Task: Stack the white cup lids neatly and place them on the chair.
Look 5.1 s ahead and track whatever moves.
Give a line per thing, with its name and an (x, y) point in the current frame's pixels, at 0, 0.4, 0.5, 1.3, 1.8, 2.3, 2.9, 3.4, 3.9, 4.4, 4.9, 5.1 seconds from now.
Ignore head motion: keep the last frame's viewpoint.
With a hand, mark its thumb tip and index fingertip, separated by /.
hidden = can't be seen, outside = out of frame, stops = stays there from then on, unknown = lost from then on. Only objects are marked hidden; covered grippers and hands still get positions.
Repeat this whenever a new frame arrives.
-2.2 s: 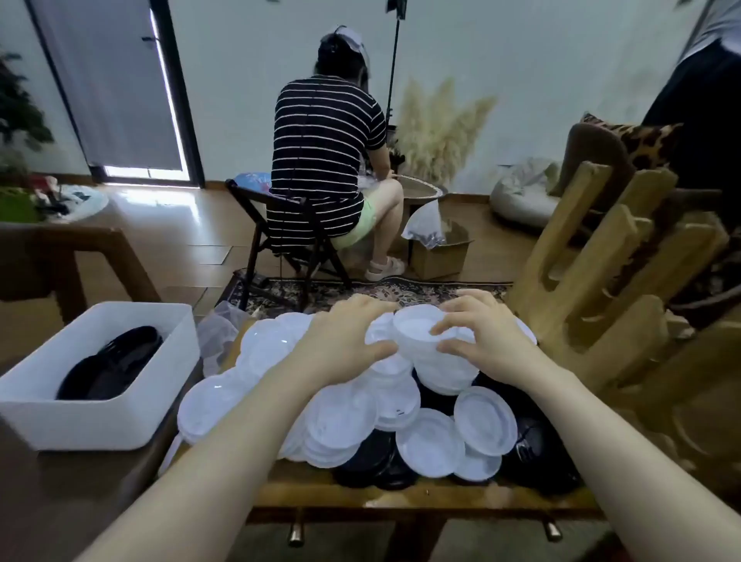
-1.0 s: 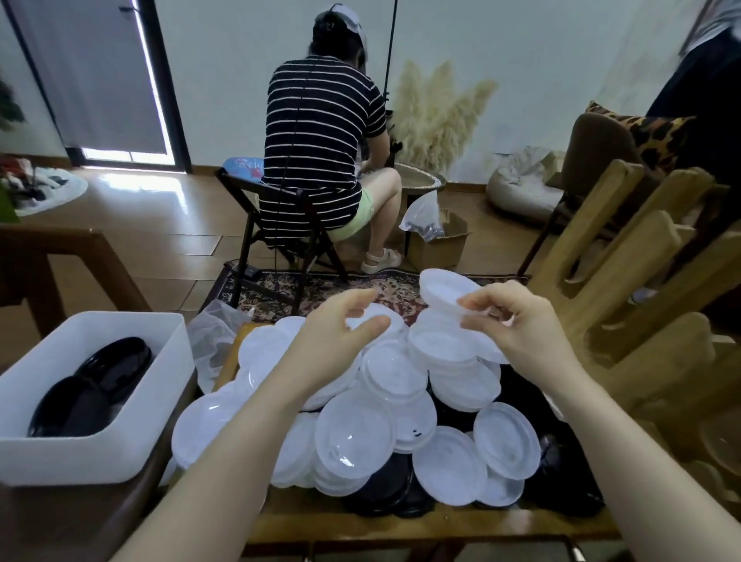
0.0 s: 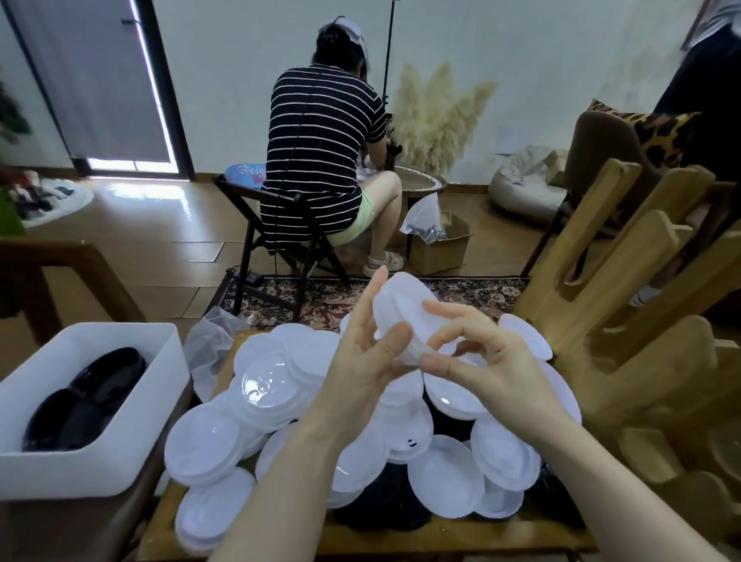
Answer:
stack of white cup lids: (403, 315) (369, 326) (370, 331) (365, 335) (362, 338) (373, 363) (333, 372) (281, 350) (203, 335) (235, 352) (283, 360) (281, 353)
white cup lid: (424, 327) (442, 272) (439, 276) (401, 311) (378, 332) hidden hidden hidden hidden hidden hidden hidden
white cup lid: hidden hidden hidden hidden hidden hidden hidden hidden (343, 330) (319, 336) (309, 323) (287, 339)
left hand: (421, 325)/(392, 272) (327, 299)/(395, 308) (326, 302)/(397, 313) unknown
right hand: (424, 358)/(428, 356) (478, 287)/(473, 293) (472, 295)/(468, 296) unknown

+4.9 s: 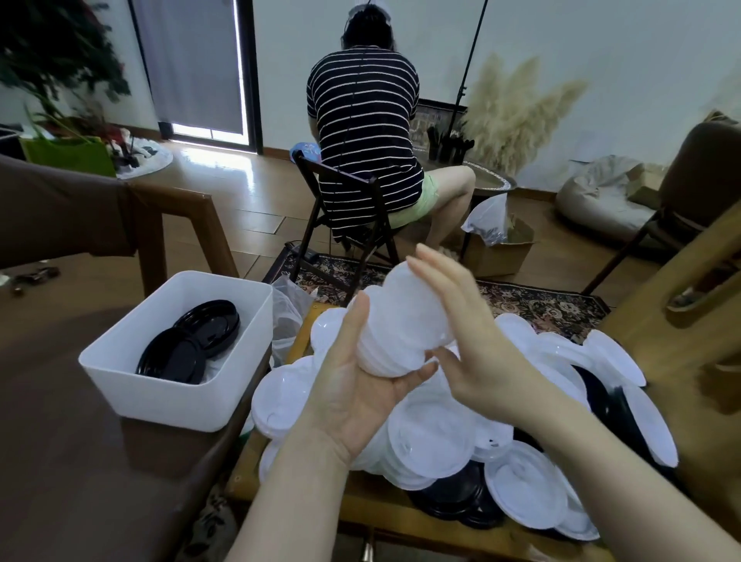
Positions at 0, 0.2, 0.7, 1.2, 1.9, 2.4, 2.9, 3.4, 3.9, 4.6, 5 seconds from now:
stack of white cup lids: (389, 336) (390, 329) (395, 340) (403, 351) (355, 339) (447, 369) (479, 382) (468, 374) (317, 316) (297, 319) (373, 352)
white cup lid: (418, 304) (398, 316) (396, 328) (405, 338) (357, 327) (449, 359) hidden hidden hidden hidden hidden
white cup lid: hidden hidden hidden hidden (550, 385) (554, 384) (487, 365) (470, 367) (317, 312) (296, 311) hidden
white cup lid: hidden hidden hidden hidden (476, 373) (476, 373) (476, 373) (476, 373) (476, 373) (370, 334) (403, 298)
left hand: (369, 294)/(412, 301) (373, 297)/(419, 305) (371, 300)/(437, 323) (394, 313)/(431, 336) (357, 322)/(347, 307) (441, 338)/(442, 331) (452, 330)/(482, 339) (441, 351)/(455, 322) (294, 296)/(289, 272) (267, 290)/(264, 272) (336, 305)/(358, 301)
right hand: (434, 339)/(412, 260) (410, 348)/(401, 289) (439, 375)/(400, 356) (422, 379)/(406, 348) (541, 370)/(549, 334) (564, 419)/(568, 415) (526, 405)/(510, 408) (529, 378)/(511, 333) (394, 309)/(401, 267) (354, 367)/(368, 292) (387, 350)/(404, 261)

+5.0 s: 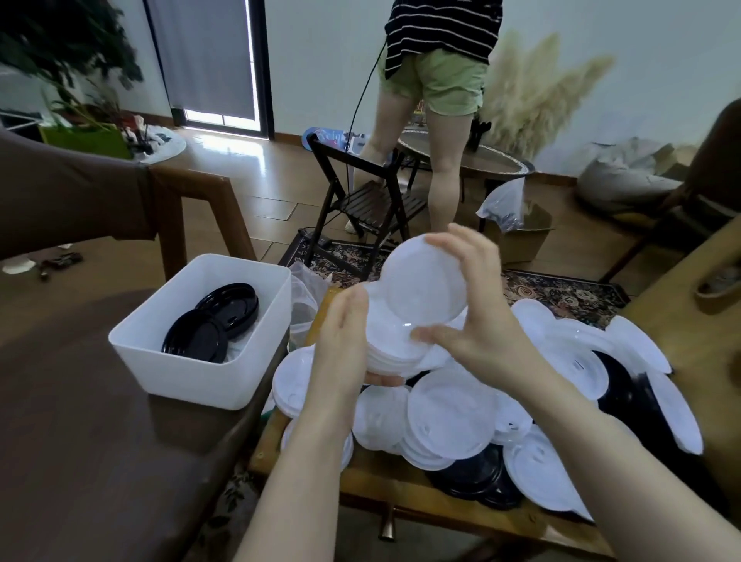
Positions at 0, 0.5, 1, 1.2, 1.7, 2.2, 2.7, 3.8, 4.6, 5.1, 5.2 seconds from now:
stack of white cup lids: (394, 334) (404, 341) (403, 323) (407, 321) (416, 327) (412, 342) (426, 310) (292, 271) (335, 299) (401, 311) (403, 311)
white cup lid: (424, 280) (448, 273) (487, 252) (491, 252) (417, 313) (412, 324) hidden hidden hidden hidden hidden
white cup lid: hidden hidden hidden hidden hidden hidden hidden (379, 338) (420, 297) (412, 295) (413, 298)
left hand: (357, 286)/(378, 284) (365, 287)/(386, 292) (353, 276)/(396, 285) (351, 273)/(394, 273) (364, 278)/(420, 296) (387, 293)/(421, 303) (382, 275)/(423, 313) (281, 241)/(256, 239) (304, 272)/(300, 268) (361, 286)/(371, 264) (364, 286)/(377, 266)
right hand: (408, 332)/(426, 242) (462, 275)/(471, 229) (490, 278)/(510, 256) (504, 275)/(517, 259) (473, 332)/(447, 348) (464, 357)/(437, 338) (426, 342)/(435, 299) (410, 315)/(414, 271) (405, 329)/(428, 260) (405, 338)/(410, 265) (407, 342)/(409, 268)

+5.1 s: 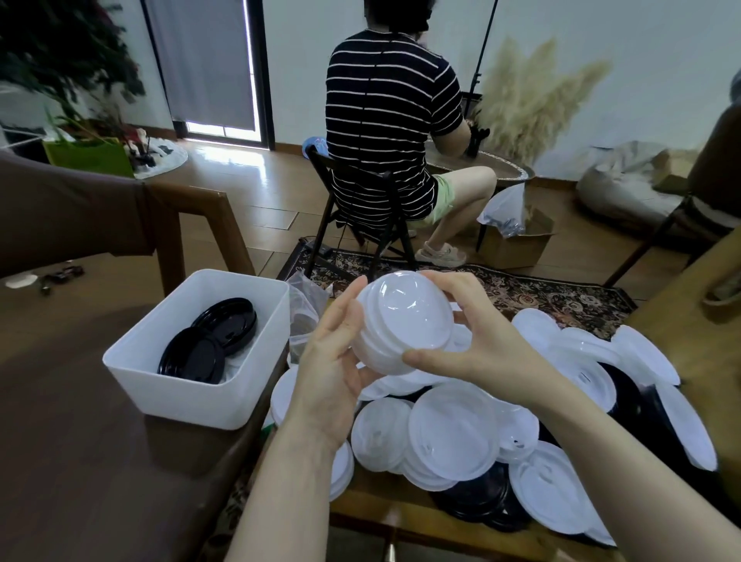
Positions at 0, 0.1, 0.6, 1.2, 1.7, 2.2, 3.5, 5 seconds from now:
stack of white cup lids: (399, 327) (402, 327) (378, 335) (380, 337) (328, 317) (337, 316) (404, 337) (364, 337)
white cup lid: (411, 311) (412, 313) (380, 325) (381, 324) (328, 301) (337, 298) hidden hidden
white cup lid: hidden hidden hidden hidden (419, 353) (419, 353) (429, 319) (365, 318)
left hand: (358, 302)/(369, 279) (361, 302)/(375, 280) (375, 323)/(364, 289) (376, 310)/(368, 291) (298, 287)/(304, 288) (314, 288)/(304, 285) (377, 304)/(389, 287) (357, 312)/(348, 294)
right hand: (404, 356)/(408, 279) (406, 360)/(408, 283) (383, 369)/(384, 291) (405, 313)/(387, 313) (470, 305)/(461, 280) (442, 336)/(438, 313) (411, 364)/(427, 295) (450, 480)/(429, 355)

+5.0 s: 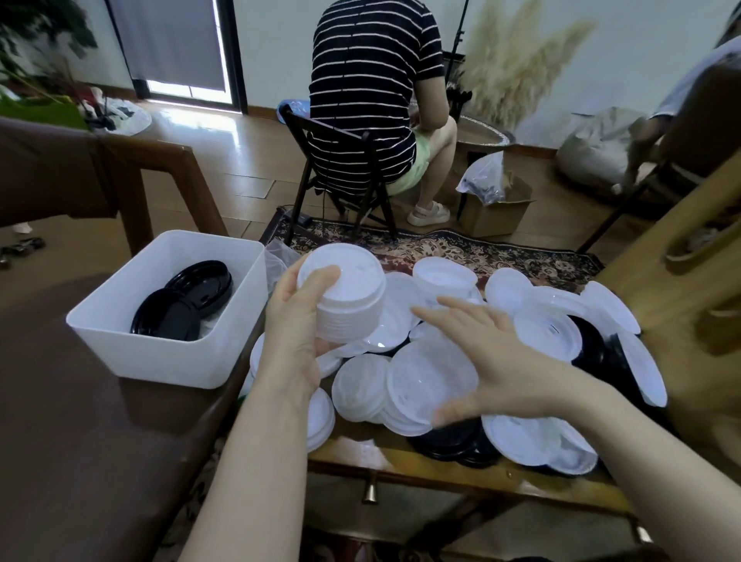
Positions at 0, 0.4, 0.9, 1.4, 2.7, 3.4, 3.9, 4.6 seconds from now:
stack of white cup lids: (342, 293) (357, 300) (383, 303) (408, 317) (387, 305) (308, 268) (331, 279) (370, 303)
white cup lid: (342, 273) (359, 282) (385, 288) hidden hidden hidden hidden hidden
white cup lid: (431, 380) (440, 370) (491, 264) (427, 284) (387, 288) (307, 253) (331, 262) hidden
white cup lid: hidden hidden hidden hidden hidden (374, 316) (402, 243) (387, 267)
left hand: (334, 267)/(324, 251) (345, 272)/(337, 261) (377, 274)/(365, 256) (378, 257)/(395, 261) (389, 285)/(378, 264) (299, 246)/(276, 230) (330, 255)/(307, 234) (338, 248)/(356, 247)
right hand: (425, 423)/(406, 309) (434, 414)/(420, 317) (539, 228)/(475, 264) (454, 256)/(466, 296) (405, 262)/(382, 280) (364, 333)/(364, 325) (436, 254)/(421, 247) (417, 264)/(399, 248)

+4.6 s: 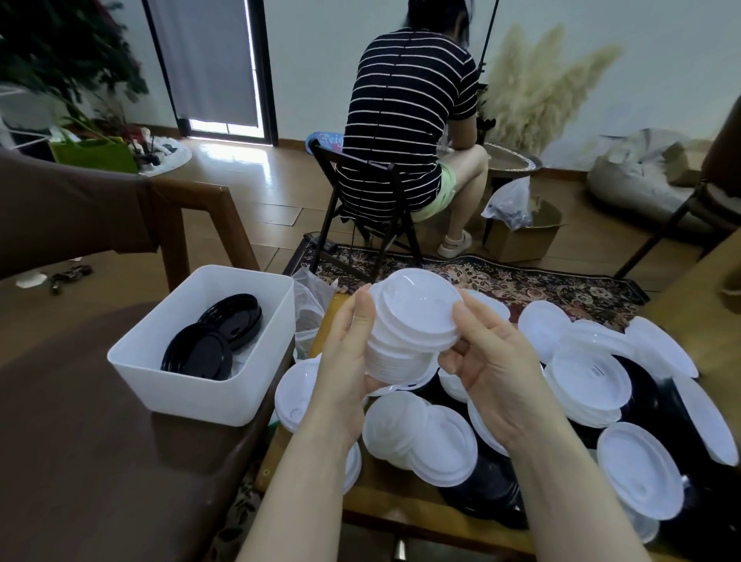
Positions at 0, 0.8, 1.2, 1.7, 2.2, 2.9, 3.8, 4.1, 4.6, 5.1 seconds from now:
stack of white cup lids: (401, 344) (408, 342) (442, 350) (357, 340) (376, 328) (417, 347) (432, 333) (429, 337) (422, 331) (374, 321)
white cup lid: (418, 307) (409, 322) (442, 329) (356, 320) (374, 306) hidden hidden hidden hidden hidden
white cup lid: (484, 306) (484, 306) (484, 306) (484, 306) (471, 308) (440, 295) (438, 300) (431, 314) (422, 316) (372, 303)
left hand: (368, 290)/(386, 284) (402, 312)/(403, 305) (449, 341)/(438, 305) (360, 315)/(342, 300) (364, 292)/(357, 287) (401, 296)/(391, 287) (398, 293)/(408, 293) (411, 296)/(411, 292) (406, 311)/(401, 285) (369, 297)/(359, 284)
right hand: (449, 305)/(429, 286) (431, 313)/(415, 313) (468, 316)/(453, 314) (549, 299)/(544, 275) (474, 316)/(475, 317) (476, 282)/(462, 286) (466, 293)/(454, 284) (451, 300)/(447, 291) (437, 303)/(428, 316) (479, 252)/(478, 250)

